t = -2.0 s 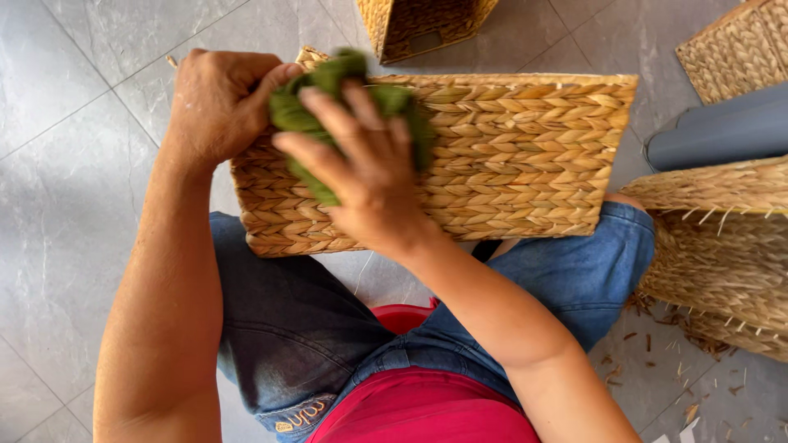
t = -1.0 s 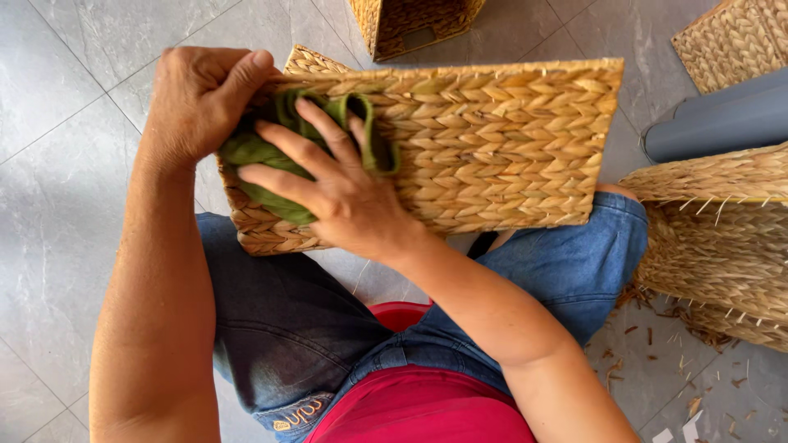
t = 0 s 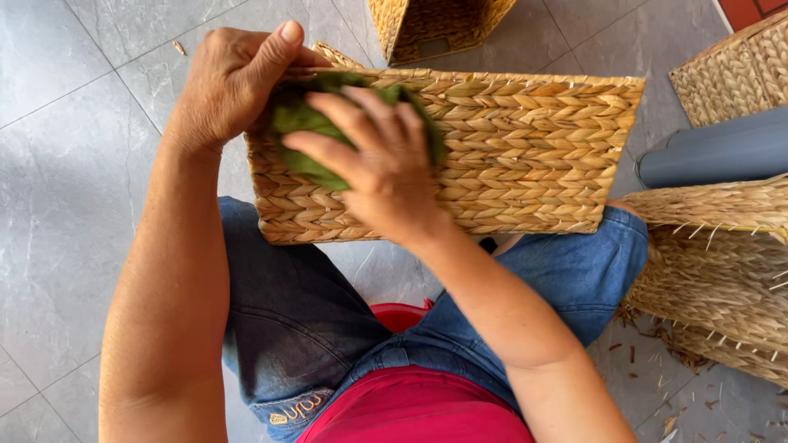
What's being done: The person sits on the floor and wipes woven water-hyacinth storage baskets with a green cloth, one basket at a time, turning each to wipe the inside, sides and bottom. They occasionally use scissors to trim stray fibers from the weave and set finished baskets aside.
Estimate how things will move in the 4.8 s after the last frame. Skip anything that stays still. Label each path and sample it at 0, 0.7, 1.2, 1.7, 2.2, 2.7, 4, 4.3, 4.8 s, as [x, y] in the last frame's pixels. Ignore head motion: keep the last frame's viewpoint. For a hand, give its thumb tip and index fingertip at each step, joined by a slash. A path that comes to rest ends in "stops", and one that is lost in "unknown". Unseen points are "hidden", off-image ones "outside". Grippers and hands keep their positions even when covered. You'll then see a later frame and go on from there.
rectangular woven basket: [441, 155] [442, 149] [450, 147] [448, 149] [438, 158] [437, 157] [440, 154] [441, 154] [455, 148]
green cloth: [351, 129] [517, 154] [454, 181] [460, 197] [460, 218] [461, 193] [399, 128] [616, 129] [327, 135]
left hand: [292, 23]/[310, 55] [309, 27]/[326, 54] [318, 44]/[319, 57] [306, 47]/[301, 62] [306, 46]/[291, 75] [307, 43]/[293, 67] [308, 44]/[296, 72] [312, 40]/[301, 67] [283, 6]/[328, 60]
right hand: [320, 164]/[292, 134] [502, 182]/[504, 144] [456, 208]/[438, 194] [443, 233]/[441, 204] [452, 241]/[436, 232] [433, 216]/[441, 196] [384, 155]/[368, 129] [606, 155]/[602, 115] [310, 169]/[276, 134]

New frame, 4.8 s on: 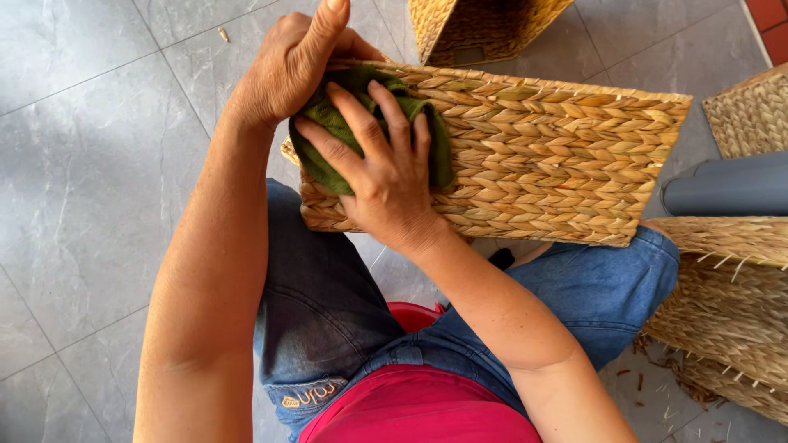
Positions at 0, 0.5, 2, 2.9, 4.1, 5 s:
rectangular woven basket: [490, 155] [483, 149] [507, 149] [474, 151] [487, 217] [512, 287]
green cloth: [367, 130] [606, 150] [412, 196] [610, 221] [601, 291] [431, 343]
left hand: [345, 3]/[375, 59] [365, 11]/[387, 52] [378, 19]/[375, 58] [566, 84]/[524, 91] [336, 86]/[374, 114] [355, 237]/[367, 267]
right hand: [346, 162]/[321, 124] [595, 168]/[589, 135] [396, 230]/[368, 207] [591, 225]/[611, 210] [618, 293]/[639, 254] [403, 389]/[391, 391]

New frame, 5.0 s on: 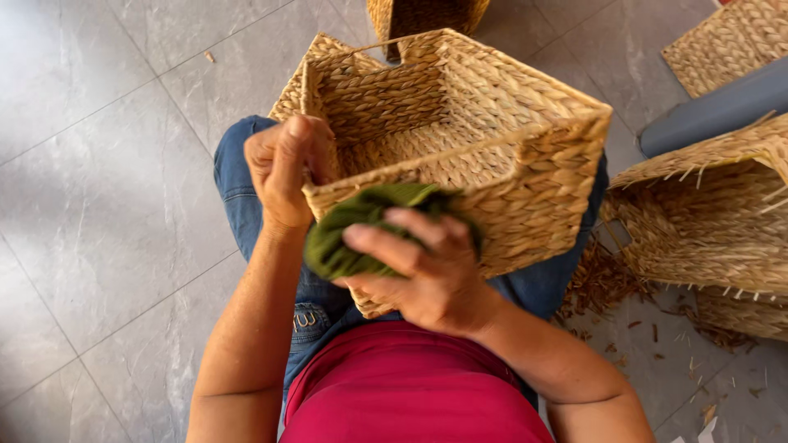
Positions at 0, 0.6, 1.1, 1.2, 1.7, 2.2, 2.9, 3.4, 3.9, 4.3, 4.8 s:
rectangular woven basket: [449, 166] [449, 172] [451, 176] [450, 176] [446, 160] [446, 165] [441, 162] [442, 159] [437, 164] [436, 161] [431, 159]
green cloth: [384, 229] [532, 192] [490, 222] [560, 195] [358, 247] [588, 201] [436, 211] [534, 173] [458, 186] [550, 146] [337, 219]
left hand: [295, 122]/[320, 168] [341, 150]/[324, 170] [331, 152]/[316, 172] [336, 149]/[317, 168] [315, 110]/[305, 135] [323, 115]/[312, 138] [309, 116]/[301, 141] [313, 115]/[310, 137] [304, 118]/[299, 143] [304, 114]/[306, 137] [287, 118]/[297, 140]
right hand: [366, 279]/[350, 271] [485, 225]/[469, 212] [455, 247]/[446, 247] [530, 215]/[517, 212] [352, 302]/[319, 302] [557, 225]/[547, 212] [396, 251]/[380, 248] [477, 216]/[464, 194] [417, 223]/[402, 226] [513, 175]/[509, 159] [327, 286]/[298, 286]

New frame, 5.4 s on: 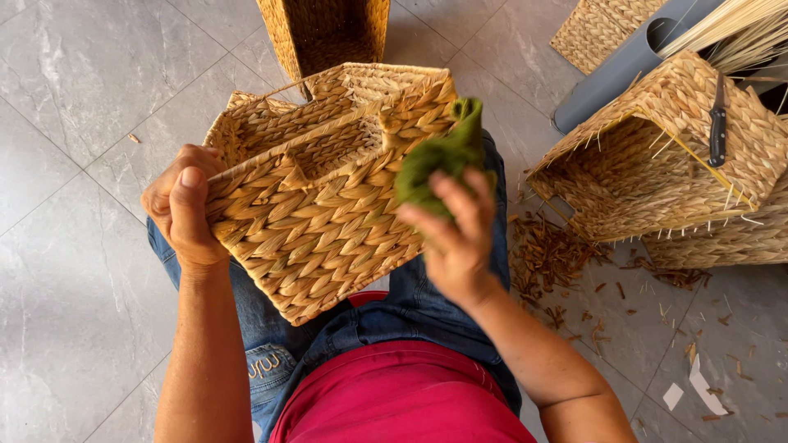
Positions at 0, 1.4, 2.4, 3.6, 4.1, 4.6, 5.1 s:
rectangular woven basket: [342, 187] [316, 180] [356, 168] [371, 153] [373, 143] [372, 148] [373, 159]
green cloth: [443, 166] [272, 276] [330, 259] [435, 188] [426, 190] [420, 195] [441, 194]
left hand: [193, 174]/[220, 198] [145, 179]/[188, 206] [203, 166]/[222, 188] [250, 139]/[250, 168] [251, 120]/[253, 147] [257, 132]/[259, 159] [240, 136]/[241, 164]
right hand: [421, 220]/[403, 215] [279, 349]/[251, 355] [331, 309]/[306, 314] [417, 224]/[406, 228] [399, 236]/[374, 238] [401, 236]/[394, 238] [409, 236]/[382, 235]

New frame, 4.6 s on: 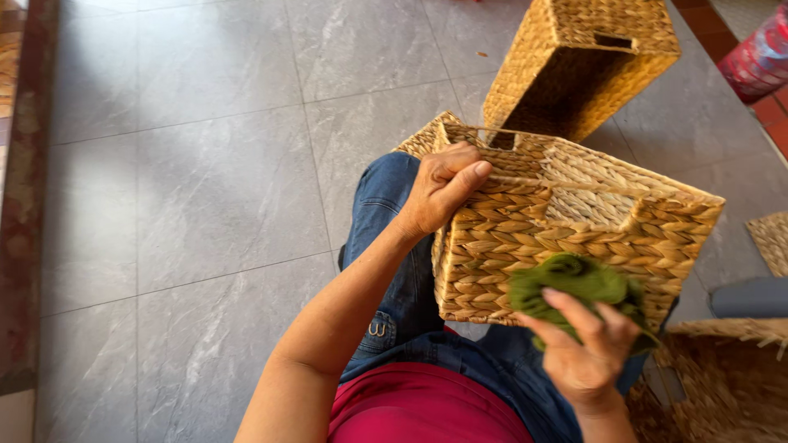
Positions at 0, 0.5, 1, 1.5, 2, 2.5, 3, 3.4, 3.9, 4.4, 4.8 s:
rectangular woven basket: [569, 231] [562, 241] [554, 243] [549, 239] [544, 241] [547, 234] [541, 244] [545, 229] [557, 237] [586, 193] [544, 188]
green cloth: [576, 295] [603, 309] [580, 291] [532, 292] [633, 291] [481, 294] [668, 314] [523, 317] [677, 325] [735, 300] [657, 253]
left hand: [484, 165]/[463, 183] [471, 161]/[448, 179] [463, 168]/[444, 185] [460, 163]/[442, 183] [463, 165]/[444, 185] [458, 158]/[440, 180] [468, 160]/[449, 182] [613, 208]/[593, 194] [653, 186]/[613, 185] [522, 16]/[502, 72] [467, 62]/[453, 93]
right hand: [532, 318]/[527, 316] [541, 323]/[522, 307] [548, 312]/[535, 308] [488, 319]/[466, 305] [612, 310]/[597, 302] [460, 336]/[433, 326] [644, 329]/[634, 317] [493, 348]/[472, 337] [663, 341]/[674, 325] [741, 295]/[777, 267] [686, 262]/[707, 227]

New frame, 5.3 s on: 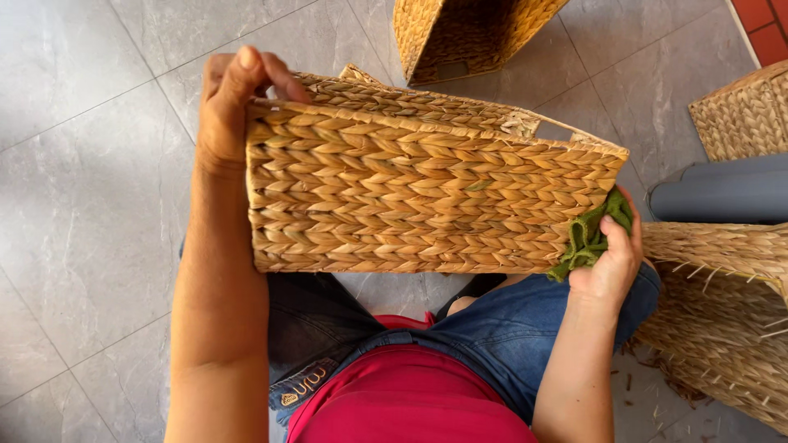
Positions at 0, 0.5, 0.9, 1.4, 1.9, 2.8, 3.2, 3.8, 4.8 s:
rectangular woven basket: [428, 182] [444, 182] [440, 182] [439, 180] [439, 178] [444, 170] [442, 173] [424, 174] [437, 175]
green cloth: [596, 234] [629, 216] [363, 159] [596, 160] [346, 154] [339, 197] [561, 204] [432, 200] [521, 190]
left hand: [246, 61]/[286, 101] [292, 64]/[308, 101] [297, 68]/[305, 97] [311, 72]/[315, 99] [302, 69]/[310, 95] [301, 56]/[314, 86] [305, 59]/[316, 89] [283, 65]/[288, 93] [290, 101]/[292, 96]
right hand: [610, 223]/[623, 188] [628, 220]/[670, 194] [330, 212]/[285, 196] [572, 179]/[571, 149] [332, 201]/[282, 182] [310, 256]/[274, 243] [534, 235]/[507, 220] [406, 220]/[379, 203] unknown

